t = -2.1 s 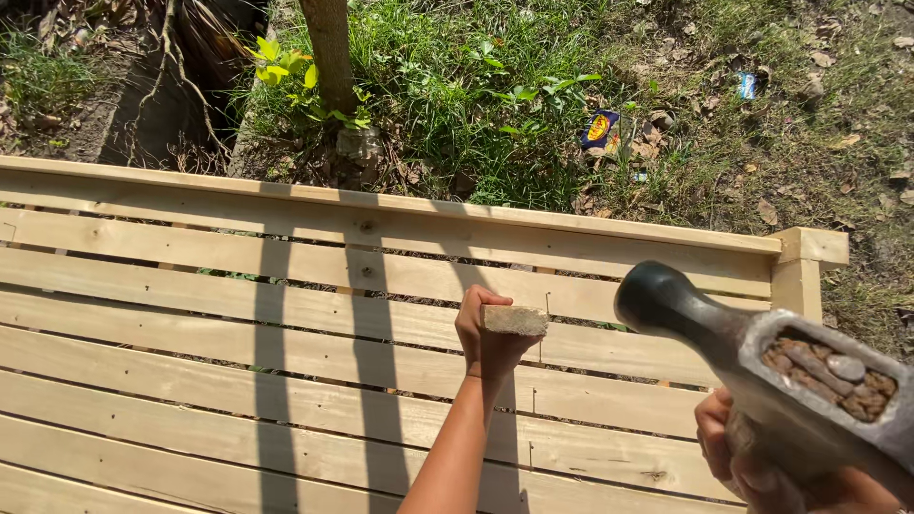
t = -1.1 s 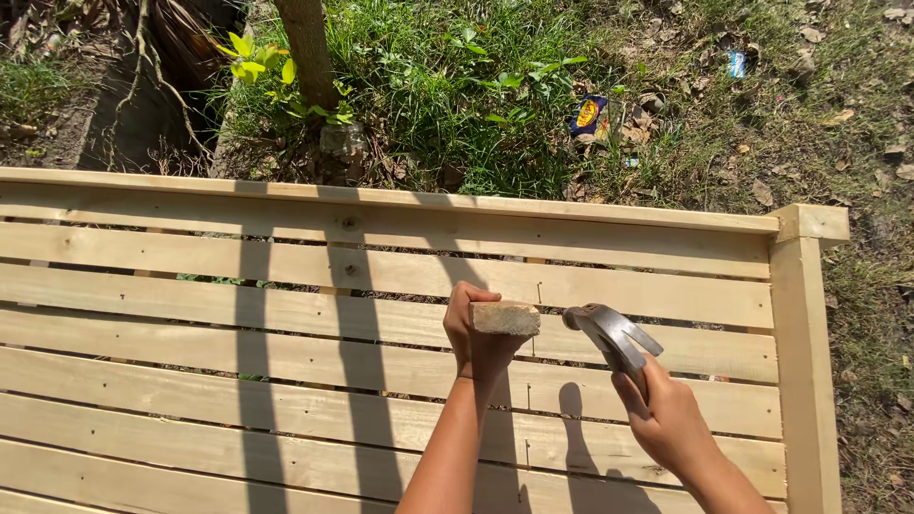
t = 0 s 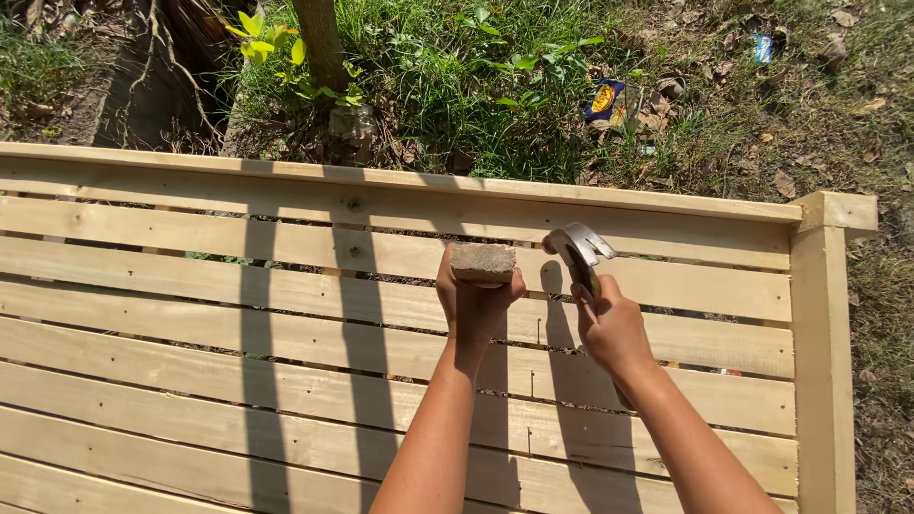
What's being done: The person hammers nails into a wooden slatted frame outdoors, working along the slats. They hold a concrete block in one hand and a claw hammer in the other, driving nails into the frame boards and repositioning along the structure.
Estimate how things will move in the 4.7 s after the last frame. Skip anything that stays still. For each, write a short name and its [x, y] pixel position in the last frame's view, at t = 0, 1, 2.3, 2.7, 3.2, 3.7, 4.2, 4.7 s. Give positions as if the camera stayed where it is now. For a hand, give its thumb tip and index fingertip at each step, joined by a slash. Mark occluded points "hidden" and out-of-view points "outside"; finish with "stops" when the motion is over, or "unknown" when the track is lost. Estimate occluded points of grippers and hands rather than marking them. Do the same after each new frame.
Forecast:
claw hammer with wooden handle: [583, 267] [634, 322] [588, 365] [587, 364] [606, 356] [637, 337] [689, 133] [574, 140]
pointed wooden wedge block: [483, 266] [470, 247] [454, 307] [480, 312] [494, 352] [424, 224] [480, 189] [498, 187]
left hand: [521, 271]/[488, 265] [510, 257]/[483, 236] [502, 310]/[468, 295] [532, 322]/[487, 309] [522, 342]/[485, 334] [477, 234]/[445, 219] [516, 199]/[486, 174] [529, 216]/[496, 191]
right hand: [581, 294]/[594, 301] [629, 306]/[621, 330] [601, 413]/[599, 387] [597, 419]/[595, 398] [602, 391]/[606, 406] [636, 338]/[628, 354] [695, 164]/[686, 179] [517, 150]/[569, 176]

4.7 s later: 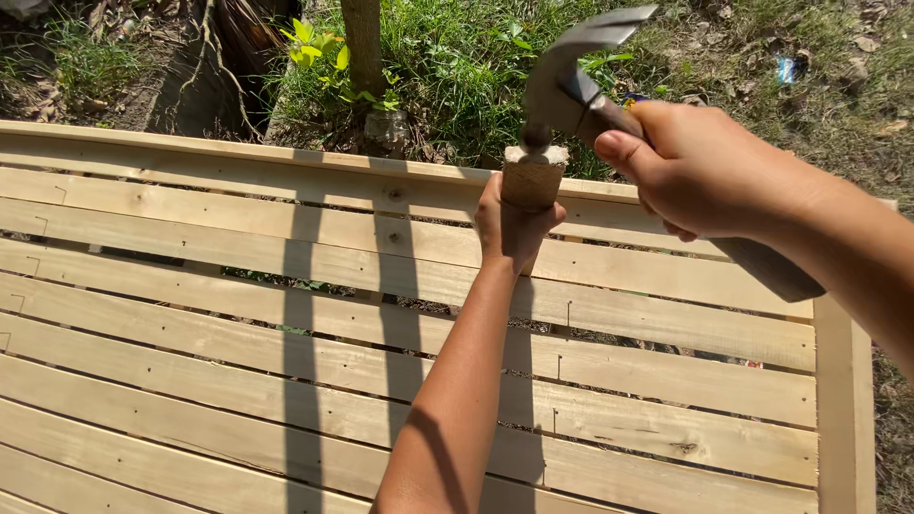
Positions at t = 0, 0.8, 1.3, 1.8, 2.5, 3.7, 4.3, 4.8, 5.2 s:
claw hammer with wooden handle: [621, 128] [614, 320] [624, 311] [660, 355] [642, 382] [690, 391] [565, 456] [716, 354] [676, 291]
pointed wooden wedge block: [531, 186] [497, 245] [484, 266] [506, 278] [489, 249] [483, 337] [516, 349] [454, 282] [491, 226]
left hand: [560, 213]/[529, 190] [535, 259]/[504, 241] [527, 275]/[494, 264] [541, 278]/[508, 267] [529, 259]/[507, 244] [526, 334]/[492, 319] [551, 339]/[515, 327] [510, 281]/[471, 266] [511, 243]/[499, 211]
right hand: [570, 135]/[614, 161] [606, 342]/[626, 340] [616, 336]/[630, 340] [648, 374]/[650, 373] [633, 401]/[645, 407] [634, 411]/[633, 419] [568, 481]/[579, 449] [703, 336]/[684, 364] [662, 307]/[680, 302]

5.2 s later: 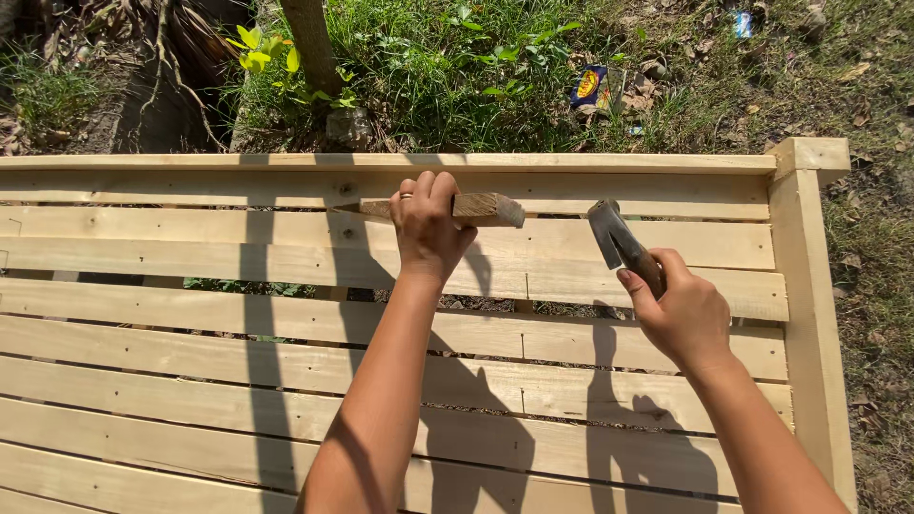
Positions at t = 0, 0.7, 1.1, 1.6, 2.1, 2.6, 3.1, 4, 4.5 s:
claw hammer with wooden handle: [631, 254] [654, 233] [654, 233] [654, 233] [654, 233] [657, 234] [593, 309] [591, 314] [563, 305]
pointed wooden wedge block: [446, 210] [400, 217] stops
long pale wooden slat: [388, 268] [394, 283] [392, 286] [391, 284] [393, 287] [390, 291] [396, 279] stops
left hand: [470, 226]/[451, 194] [507, 286]/[497, 270] [502, 292]/[496, 278] [498, 288]/[497, 274] [497, 297]/[496, 282] [496, 292]/[479, 252] [503, 278]/[487, 241] stops
right hand: [625, 274]/[643, 267] [539, 314]/[558, 271] [534, 331]/[560, 276] [537, 324]/[561, 272] [539, 328]/[563, 281] [636, 277]/[667, 233] [604, 338]/[610, 328] [598, 343]/[604, 336] [581, 326]/[594, 331]

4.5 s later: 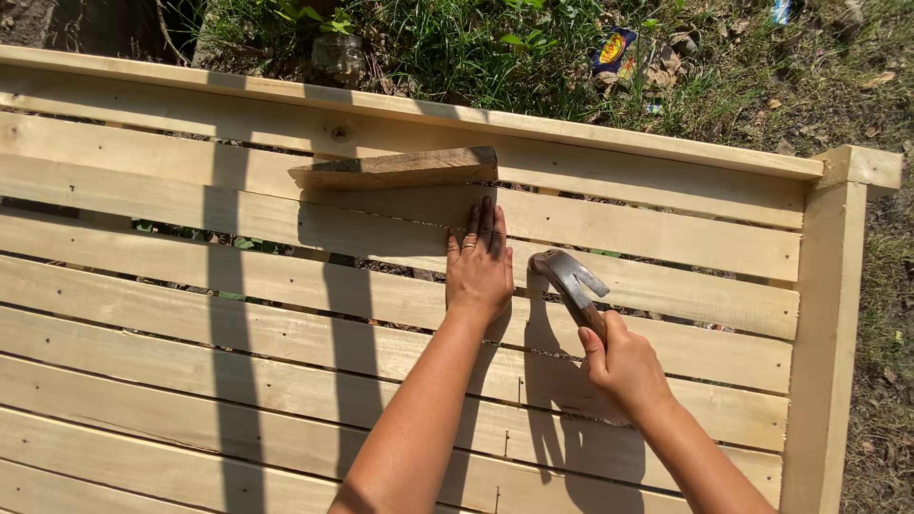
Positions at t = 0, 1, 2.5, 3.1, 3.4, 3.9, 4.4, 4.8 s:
claw hammer with wooden handle: [580, 297] [660, 304] [872, 377] [792, 365] [786, 362] [667, 366] [646, 470] [628, 446]
pointed wooden wedge block: [401, 170] [401, 170] [592, 270] [600, 269] [537, 237] [454, 360] [474, 362] [479, 358]
left hand: [508, 246]/[494, 202] [499, 258]/[486, 214] [595, 272]/[618, 250] [597, 267]/[625, 248] [507, 242]/[503, 214] [502, 343]/[455, 304] [519, 336]/[465, 320] [528, 344]/[465, 326]
right hand: [589, 317]/[598, 321] [628, 340]/[620, 337] [801, 385]/[802, 387] [763, 362]/[766, 385] [750, 361]/[734, 389] [651, 373]/[647, 385] [646, 499]/[637, 462] [646, 495]/[640, 452]

